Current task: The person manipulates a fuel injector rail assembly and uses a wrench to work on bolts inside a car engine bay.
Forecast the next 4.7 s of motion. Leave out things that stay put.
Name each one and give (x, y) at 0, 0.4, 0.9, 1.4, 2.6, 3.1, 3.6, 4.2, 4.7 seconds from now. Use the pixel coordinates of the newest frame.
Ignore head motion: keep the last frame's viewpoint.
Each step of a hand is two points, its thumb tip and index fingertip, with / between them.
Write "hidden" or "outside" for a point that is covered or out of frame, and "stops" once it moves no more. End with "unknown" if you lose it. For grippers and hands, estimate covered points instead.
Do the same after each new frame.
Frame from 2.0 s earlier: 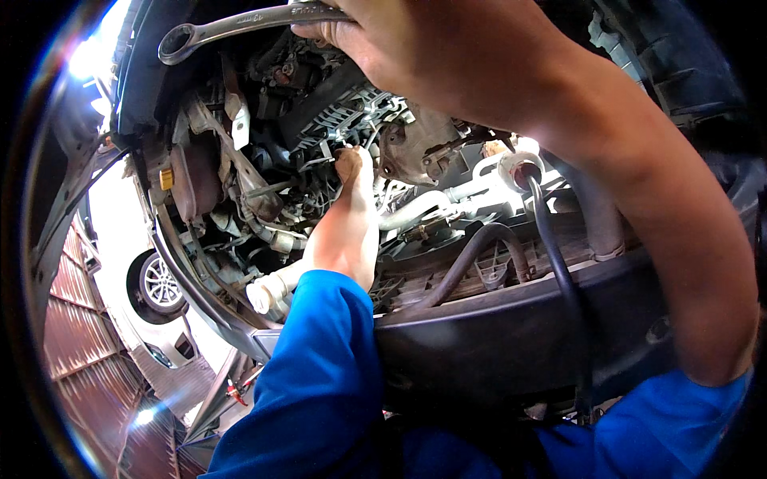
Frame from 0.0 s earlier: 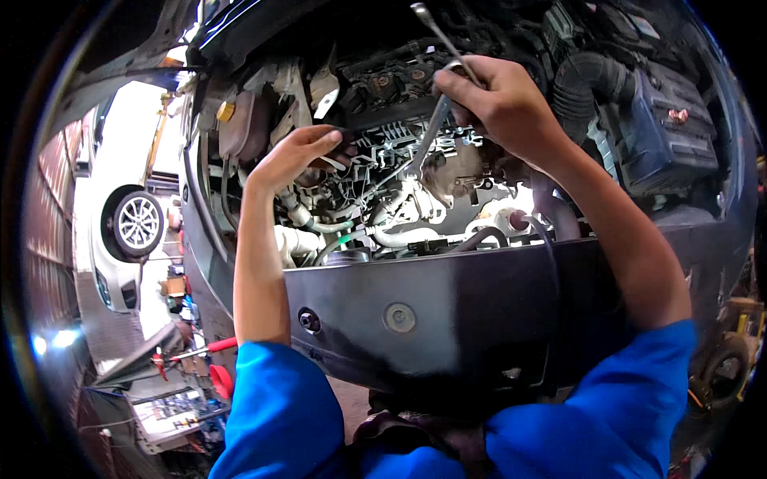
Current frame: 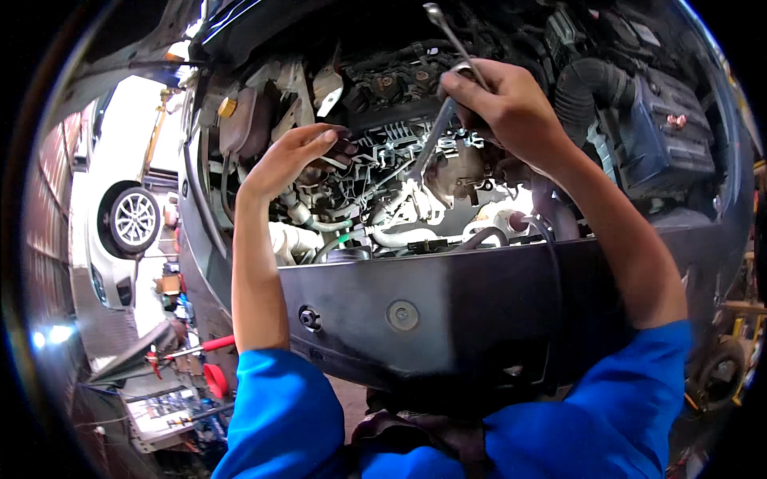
large combination wrench: (463, 53) (315, 128) (230, 162) (251, 159) (263, 158) stops
L-shaped socket wrench: (437, 129) (304, 254) hidden hidden hidden hidden hidden hidden hidden
left hand: (335, 136)/(346, 139) (291, 297)/(322, 235) (232, 189)/(244, 183) (249, 178)/(244, 163) (256, 179)/(256, 168) (251, 182)/(253, 175) stops
right hand: (448, 80)/(460, 107) (290, 182)/(324, 213) (406, 177)/(419, 174) (413, 172)/(417, 173) (421, 171)/(421, 165) (425, 167)/(427, 161) (421, 177)/(423, 169) (422, 168)/(427, 173) (415, 177)/(414, 173)

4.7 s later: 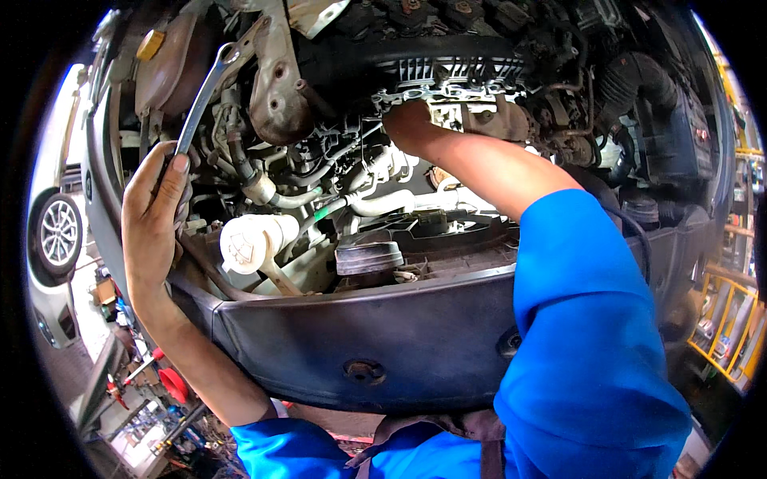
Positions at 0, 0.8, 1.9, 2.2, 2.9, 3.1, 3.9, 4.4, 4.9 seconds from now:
large combination wrench: (198, 110) (207, 113) (208, 117) (248, 99) (561, 45) (497, 31) (452, 107) (427, 149) (387, 183)
left hand: (182, 160)/(182, 152) (192, 159)/(194, 147) (193, 164)/(195, 161) (233, 143)/(242, 141) (558, 72)/(545, 63) (491, 62)/(481, 65) (474, 130)/(466, 143) (436, 174)/(422, 181) (401, 154)/(402, 164)
right hand: (401, 132)/(397, 127) (400, 119)/(398, 116) (403, 138)/(403, 133) (472, 118)/(470, 112) (695, 83)/(693, 131) (656, 84)/(634, 86) (514, 130)/(503, 96) (503, 137)/(498, 126) (596, 78)/(603, 81)

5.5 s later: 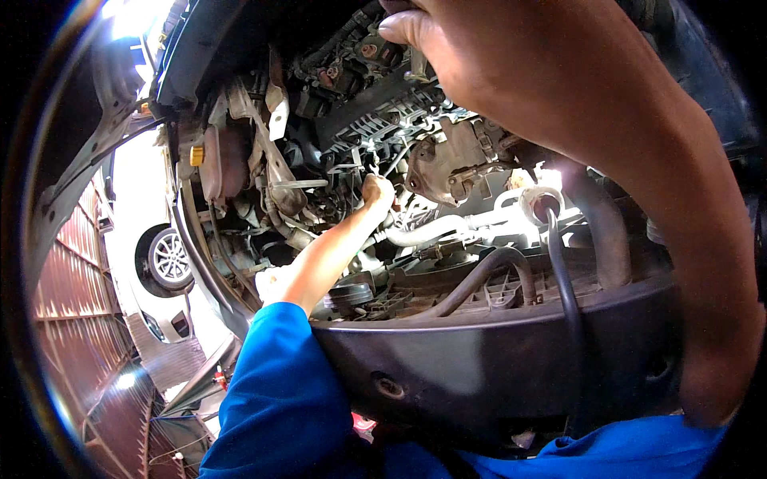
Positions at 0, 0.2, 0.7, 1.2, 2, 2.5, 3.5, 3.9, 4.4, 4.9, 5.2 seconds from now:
large combination wrench: hidden hidden hidden hidden hidden hidden hidden (284, 250) (342, 446) (366, 436) (371, 434)
L-shaped socket wrench: hidden hidden hidden (418, 78) (422, 82) (418, 84) (398, 101) (383, 77) outside hidden hidden
left hand: (380, 176)/(384, 184) (382, 187)/(377, 188) (383, 179)/(380, 184) (384, 183)/(379, 184) (379, 171)/(375, 179) (373, 164)/(378, 182) (400, 187)/(403, 198) (288, 273)/(291, 260) (323, 436)/(355, 434) (356, 435)/(367, 437) (365, 438)/(364, 433)
right hand: (409, 43)/(429, 26) (401, 50)/(421, 33) (416, 50)/(435, 38) (425, 53)/(447, 44) (426, 45)/(449, 40) (429, 44)/(452, 44) (394, 66)/(413, 51) (360, 26)/(398, 38) (344, 470)/(349, 449) (387, 452)/(395, 429) (410, 441)/(414, 426)

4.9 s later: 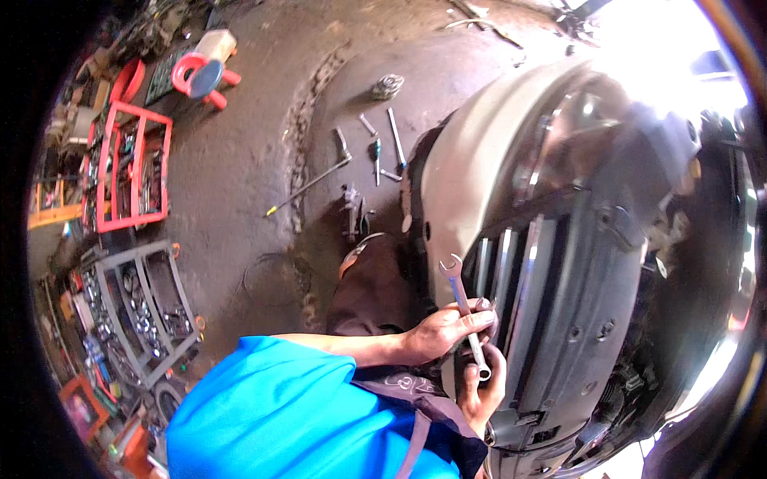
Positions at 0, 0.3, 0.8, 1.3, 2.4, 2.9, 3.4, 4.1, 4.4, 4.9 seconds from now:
large combination wrench: (466, 316) (432, 295) (450, 322) (424, 313) (703, 294) (701, 275) (699, 259) hidden hidden hidden
L-shaped socket wrench: hidden hidden hidden hidden (687, 309) (672, 273) (669, 266) (671, 265) (671, 267) (671, 272)
small combination wrench: hidden hidden hidden (445, 345) (647, 321) (563, 244) hidden hidden hidden hidden
left hand: (488, 318)/(488, 334) (451, 307)/(466, 308) (461, 343)/(477, 349) (436, 333)/(452, 338) (722, 289)/(703, 299) (699, 267)/(682, 265) (699, 266)/(683, 260) (704, 275)/(686, 269) (701, 280)/(684, 269) (700, 284)/(683, 273)
right hand: (471, 366)/(484, 348) (430, 346)/(437, 331) (463, 372)/(467, 360) (459, 370)/(458, 364) (640, 325)/(639, 320) (542, 245)/(541, 244) (574, 263)/(571, 261) stops

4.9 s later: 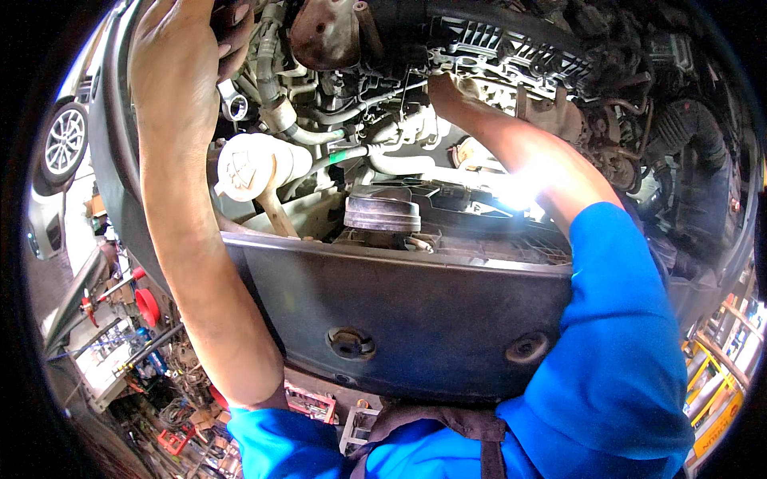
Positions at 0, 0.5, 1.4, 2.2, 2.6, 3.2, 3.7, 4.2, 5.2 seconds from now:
large combination wrench: hidden hidden hidden (177, 12) outside outside outside stops
L-shaped socket wrench: (228, 91) (227, 92) (224, 93) (211, 107) outside outside (369, 6) (364, 12) (358, 16)
small combination wrench: hidden hidden hidden (392, 78) (396, 68) (400, 71) (402, 77) (411, 78) (405, 75)
right hand: (439, 89)/(438, 89) (448, 86)/(444, 80) (435, 88)/(435, 85) (397, 79)/(395, 79) (394, 72)/(394, 86) (401, 69)/(389, 82) (389, 73)/(394, 86) (398, 69)/(394, 81) (388, 77)/(389, 87)

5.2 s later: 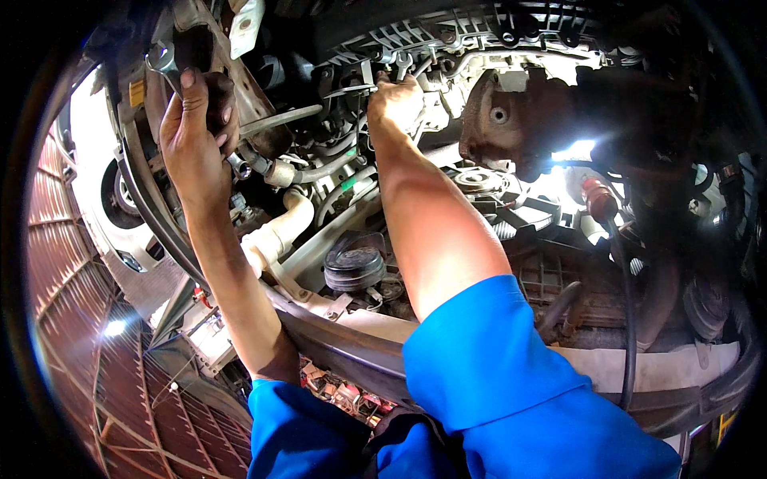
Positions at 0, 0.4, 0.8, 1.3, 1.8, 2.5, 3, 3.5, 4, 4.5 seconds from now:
large combination wrench: (175, 81) (179, 85) (177, 83) (179, 80) (180, 80) (182, 79) (185, 75) (188, 76) (194, 60) hidden
L-shaped socket wrench: (234, 160) (234, 164) (232, 162) (233, 160) (234, 162) (234, 164) (235, 163) (235, 162) (238, 161) (254, 145)
small combination wrench: (401, 69) (396, 69) (402, 67) (402, 67) (403, 70) (390, 62) (390, 60) (390, 58) (392, 59) hidden
left hand: (190, 74)/(221, 83) (192, 76)/(223, 78) (187, 77)/(226, 83) (192, 74)/(224, 79) (191, 72)/(228, 84) (196, 72)/(228, 82) (197, 67)/(227, 76) (203, 69)/(228, 76) (212, 55)/(239, 69) (200, 51)/(236, 70)
right hand: (383, 80)/(390, 89) (383, 81)/(392, 89) (388, 85)/(397, 86) (391, 86)/(395, 87) (385, 69)/(386, 85) (395, 65)/(386, 84) (394, 65)/(385, 82) (390, 69)/(386, 83) (390, 63)/(387, 78) (408, 75)/(415, 64)

